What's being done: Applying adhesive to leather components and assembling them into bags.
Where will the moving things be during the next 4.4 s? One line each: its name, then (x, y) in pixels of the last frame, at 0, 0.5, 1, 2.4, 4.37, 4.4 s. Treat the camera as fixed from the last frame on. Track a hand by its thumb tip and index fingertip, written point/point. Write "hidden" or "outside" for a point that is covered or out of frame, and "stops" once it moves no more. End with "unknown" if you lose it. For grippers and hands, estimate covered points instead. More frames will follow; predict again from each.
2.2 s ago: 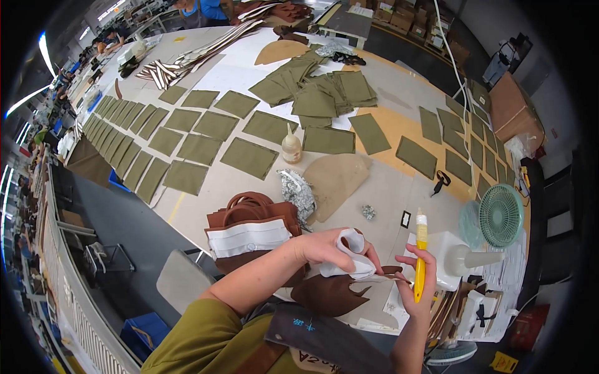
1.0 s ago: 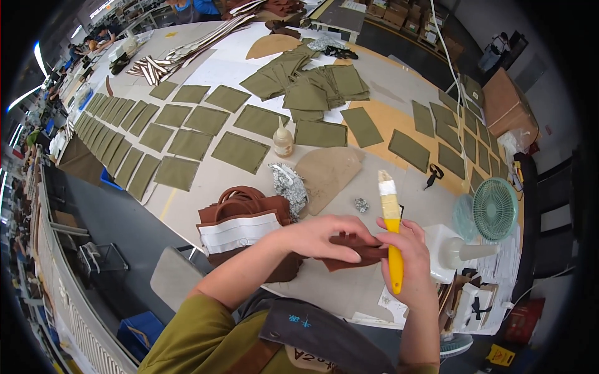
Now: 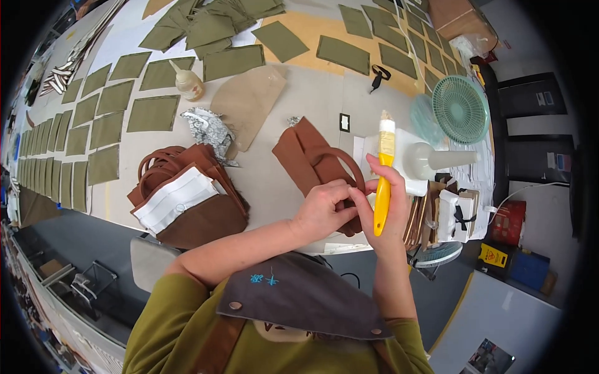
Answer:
yellow-handled glue brush: (385, 175) (415, 184) (388, 169) (346, 178) (379, 179) (380, 178)
brown bag panel with handle and white lining: (318, 171) (355, 197) (333, 184) (293, 129) (303, 117) (308, 116)
small clump of silver metal pieces: (294, 122) (299, 124) (336, 102) (333, 92) hidden hidden
left hand: (359, 209)/(358, 200) (292, 133)/(295, 121) (321, 107)/(326, 96) (242, 93)/(237, 82) (346, 118)/(340, 118) (346, 123)/(340, 123)
right hand: (358, 190)/(376, 165) (383, 213)/(406, 184) (359, 207)/(375, 178) (330, 192)/(338, 173) (359, 187)/(376, 167) (359, 186)/(376, 166)

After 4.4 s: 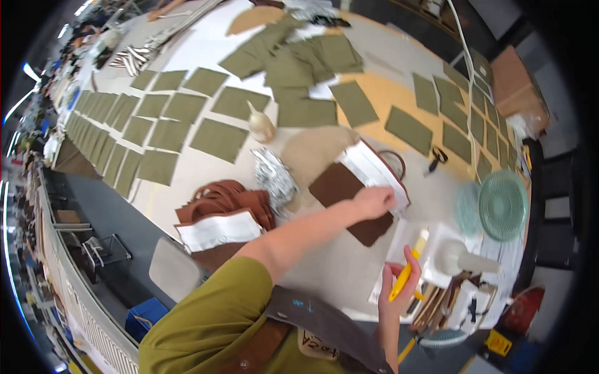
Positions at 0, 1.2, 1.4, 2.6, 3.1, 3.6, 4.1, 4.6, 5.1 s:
yellow-handled glue brush: (408, 266) (337, 283) (328, 282) (284, 248) (300, 238) (275, 202) (265, 218) (362, 332) (355, 321)
brown bag panel with handle and white lining: (222, 235) (222, 235) (222, 235) (227, 249) (232, 252) (228, 268) (205, 289) (302, 319) (302, 305)
left hand: (393, 202)/(387, 200) (223, 229)/(221, 216) (221, 219)/(220, 207) (218, 240)/(217, 227) (215, 232)/(210, 223) (223, 281)/(209, 275) (186, 297)/(170, 286) (273, 312)/(273, 302) (212, 213)/(207, 189)
right hand: (387, 269)/(408, 255) (314, 286)/(331, 274) (303, 284)/(320, 273) (263, 257)/(276, 242) (283, 245)/(292, 233) (252, 224)/(264, 198) (238, 241)/(259, 205) (337, 321)/(364, 308) (333, 317)/(353, 308)

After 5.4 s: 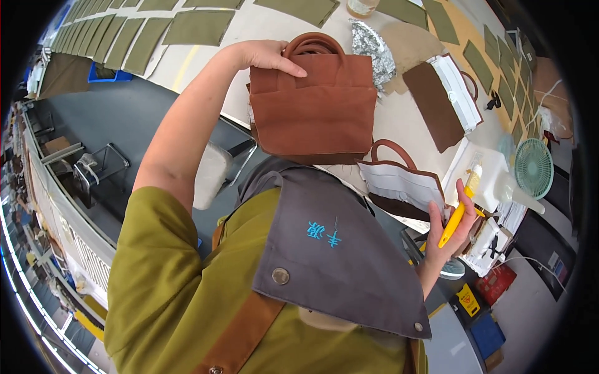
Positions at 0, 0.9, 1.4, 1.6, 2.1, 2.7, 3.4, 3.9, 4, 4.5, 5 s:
yellow-handled glue brush: (461, 208) (468, 177) (434, 156) (433, 166) (435, 175) (425, 158) (428, 153) stops
brown bag panel with handle and white lining: (402, 189) (393, 147) (373, 149) (373, 152) (376, 166) (379, 164) (376, 156) (381, 159) (379, 159) (378, 161) (381, 168)
stack of brown bag panels with handles: (314, 103) (266, 90) (269, 86) stops
left hand: (304, 75)/(300, 60) (248, 55)/(254, 33) (399, 163)/(411, 122) (406, 165)/(417, 124) (394, 147)/(391, 146) (410, 141)/(405, 123) (381, 186)/(394, 140) (387, 153)/(396, 138) (400, 168)/(400, 137) (386, 172)/(400, 153) (385, 159)/(401, 152)
right hand: (434, 202)/(461, 194) (439, 171)/(467, 156) (409, 159)/(435, 143) (406, 167)/(433, 152) (415, 175)/(434, 160) (399, 163)/(426, 146) (400, 152)/(429, 138) (403, 156)/(427, 144) (404, 156)/(427, 144) (409, 158)/(430, 144) (412, 154)/(431, 144)

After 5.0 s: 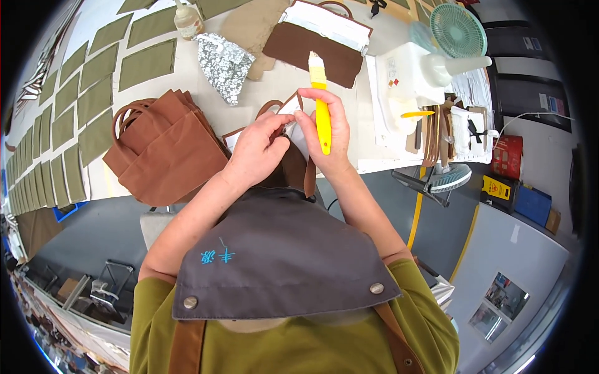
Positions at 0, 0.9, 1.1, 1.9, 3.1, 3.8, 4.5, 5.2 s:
yellow-handled glue brush: (320, 103) (309, 103) (310, 102) (313, 106) (340, 105) (325, 116) (326, 106) (330, 102)
brown bag panel with handle and white lining: (284, 150) (279, 153) (278, 154) (277, 156) (286, 144) (270, 141) (262, 135) (274, 128)
left hand: (280, 140)/(293, 121) (283, 118)/(281, 109) (282, 116)/(281, 110) (285, 119)/(284, 112) (294, 137)/(290, 127) (302, 162)/(288, 134) (313, 171)/(293, 161) (297, 157)/(287, 153)
right hand: (303, 116)/(310, 93) (294, 123)/(298, 94) (294, 124)/(298, 95) (297, 127)/(300, 95) (315, 120)/(328, 95) (302, 133)/(314, 106) (300, 120)/(315, 96) (304, 118)/(321, 90)

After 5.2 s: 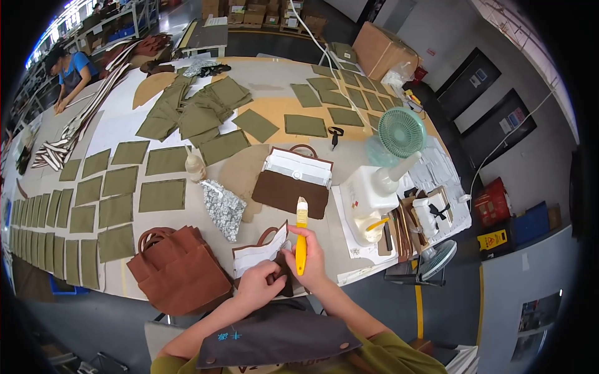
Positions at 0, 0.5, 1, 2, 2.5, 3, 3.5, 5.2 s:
yellow-handled glue brush: (301, 237) (315, 229) (308, 240) (311, 239) (338, 246) (342, 244) (333, 249) (333, 241)
brown bag panel with handle and white lining: (264, 260) (274, 256) (275, 266) (279, 268) stops
left hand: (283, 280)/(275, 277) (258, 240)/(260, 242) (275, 252)/(275, 242) (288, 253)/(283, 246) (292, 255)/(289, 249) (292, 255)/(291, 251) (294, 256)/(292, 253) (296, 259)/(294, 256)
right hand: (285, 251)/(293, 229) (297, 243)/(307, 222) (288, 255)/(303, 232) (296, 253)/(304, 232) (326, 248)/(326, 244) (320, 249)/(322, 246) (315, 252)/(316, 250) (318, 247)/(319, 246)

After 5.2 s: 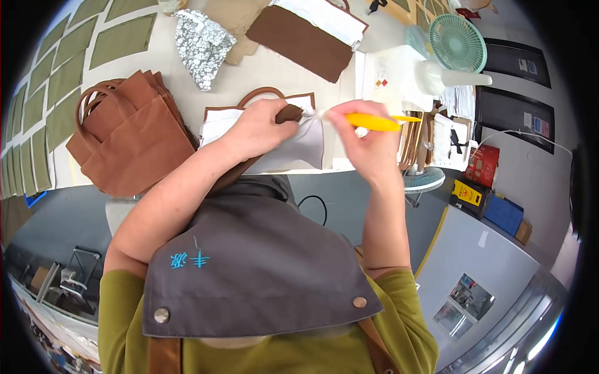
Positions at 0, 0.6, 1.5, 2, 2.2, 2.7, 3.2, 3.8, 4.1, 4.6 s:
yellow-handled glue brush: (360, 120) (385, 119) (365, 121) (323, 96) (321, 99) (326, 101) (345, 89) (345, 107) stops
brown bag panel with handle and white lining: (267, 138) (252, 95) (278, 151) (261, 116) (261, 116) (261, 117) (253, 120) (270, 124) (276, 131) (282, 129)
left hand: (293, 127)/(289, 121) (217, 70)/(238, 58) (227, 144)/(232, 149) (254, 101)/(263, 65) (251, 93)/(252, 70) (227, 109)/(224, 91) (274, 159)/(270, 149) (292, 168)/(294, 158) (282, 119)/(298, 71) (295, 112)/(293, 96)
right hand: (334, 120)/(338, 119) (345, 114)/(383, 97) (330, 122)/(356, 99) (292, 115)/(310, 84) (290, 119)/(307, 88) (292, 120)/(311, 90) (312, 99)/(335, 73) (312, 118)/(338, 88) (309, 118)/(335, 87) (315, 113)/(337, 82)

